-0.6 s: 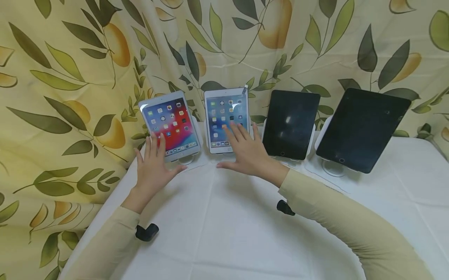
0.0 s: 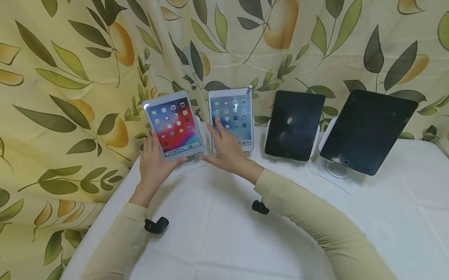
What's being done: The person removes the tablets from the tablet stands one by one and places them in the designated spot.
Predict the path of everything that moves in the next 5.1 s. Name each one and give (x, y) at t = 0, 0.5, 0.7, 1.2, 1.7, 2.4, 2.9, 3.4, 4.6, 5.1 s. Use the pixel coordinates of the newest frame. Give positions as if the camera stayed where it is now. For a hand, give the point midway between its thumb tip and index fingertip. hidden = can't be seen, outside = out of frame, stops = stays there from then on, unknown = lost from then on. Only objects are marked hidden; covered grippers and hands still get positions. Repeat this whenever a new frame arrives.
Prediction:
white tablet with red wallpaper: (174, 126) (174, 126) (174, 126) (173, 126) (172, 127) (175, 129) (176, 132) (182, 142) (194, 182) (194, 192)
left hand: (178, 144) (173, 141) (172, 140) (171, 139) (167, 141) (167, 140) (167, 144) (171, 152) (181, 184) (184, 191)
right hand: (212, 139) (205, 133) (203, 132) (202, 130) (205, 129) (205, 128) (209, 134) (215, 146) (226, 188) (227, 198)

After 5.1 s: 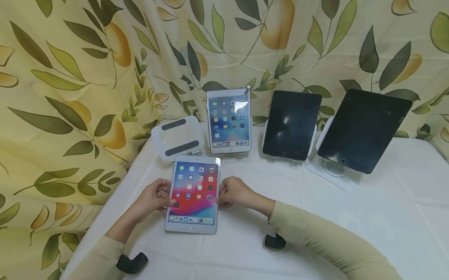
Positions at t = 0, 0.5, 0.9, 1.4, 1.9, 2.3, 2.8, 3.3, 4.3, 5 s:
white tablet with red wallpaper: (193, 193) (192, 197) (192, 202) stops
left hand: (182, 192) (182, 196) (183, 200) (182, 199) (191, 185) (199, 168) (207, 150) (213, 135) (220, 124) (218, 123)
right hand: (225, 198) (223, 204) (224, 208) (224, 206) (230, 190) (235, 173) (248, 152) (257, 134) (254, 120) (256, 119)

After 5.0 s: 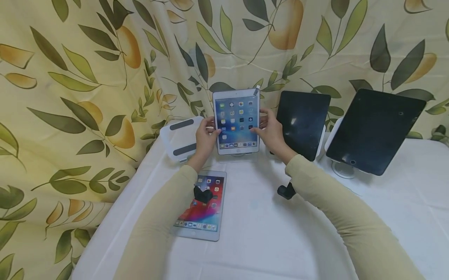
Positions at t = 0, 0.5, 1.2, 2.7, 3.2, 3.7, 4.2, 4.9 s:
white tablet with blue wallpaper: (237, 121) (241, 128) (250, 145) (260, 188) (257, 198) (252, 206) (252, 210) (253, 211)
left hand: (225, 124) (228, 129) (235, 143) (244, 180) (242, 189) (239, 196) (239, 202) (236, 193)
right hand: (263, 119) (268, 126) (279, 142) (293, 184) (289, 195) (285, 203) (283, 207) (288, 200)

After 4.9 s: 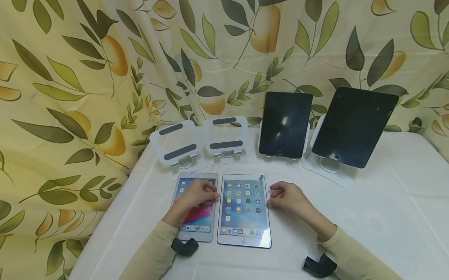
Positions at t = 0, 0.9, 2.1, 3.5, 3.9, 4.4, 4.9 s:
black tablet: (285, 125) (285, 125) (285, 125) (287, 126) (290, 130) (291, 140) (298, 153)
left hand: (226, 193) (243, 164) (274, 130) (271, 125) (273, 129) (274, 137) (279, 150)
right hand: (277, 197) (296, 159) (314, 126) (315, 127) (320, 131) (324, 141) (334, 152)

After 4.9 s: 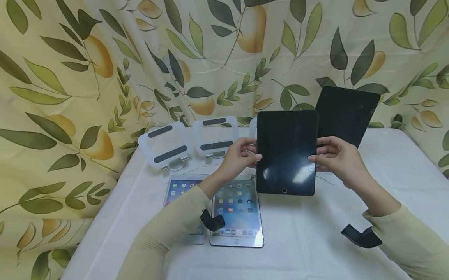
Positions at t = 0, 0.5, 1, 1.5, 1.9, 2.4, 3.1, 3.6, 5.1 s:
black tablet: (287, 152) (291, 167) (298, 187) (298, 199) (295, 204) (293, 207) stops
left hand: (268, 150) (270, 164) (278, 183) (279, 193) (277, 198) (276, 200) (274, 202) (275, 201) (300, 143)
right hand: (321, 150) (326, 165) (332, 185) (328, 195) (325, 199) (322, 203) (320, 205) (322, 200) (373, 140)

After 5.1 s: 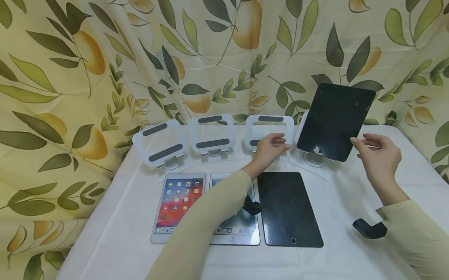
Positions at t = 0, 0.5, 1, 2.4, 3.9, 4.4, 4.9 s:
black tablet: (335, 122) (335, 122) (335, 122) (349, 123) (365, 178) (363, 205) (353, 210)
left hand: (296, 141) (311, 133) (313, 131) (318, 129) (342, 183) (343, 211) (335, 224)
right hand: (368, 137) (366, 131) (358, 131) (371, 137) (399, 185) unknown

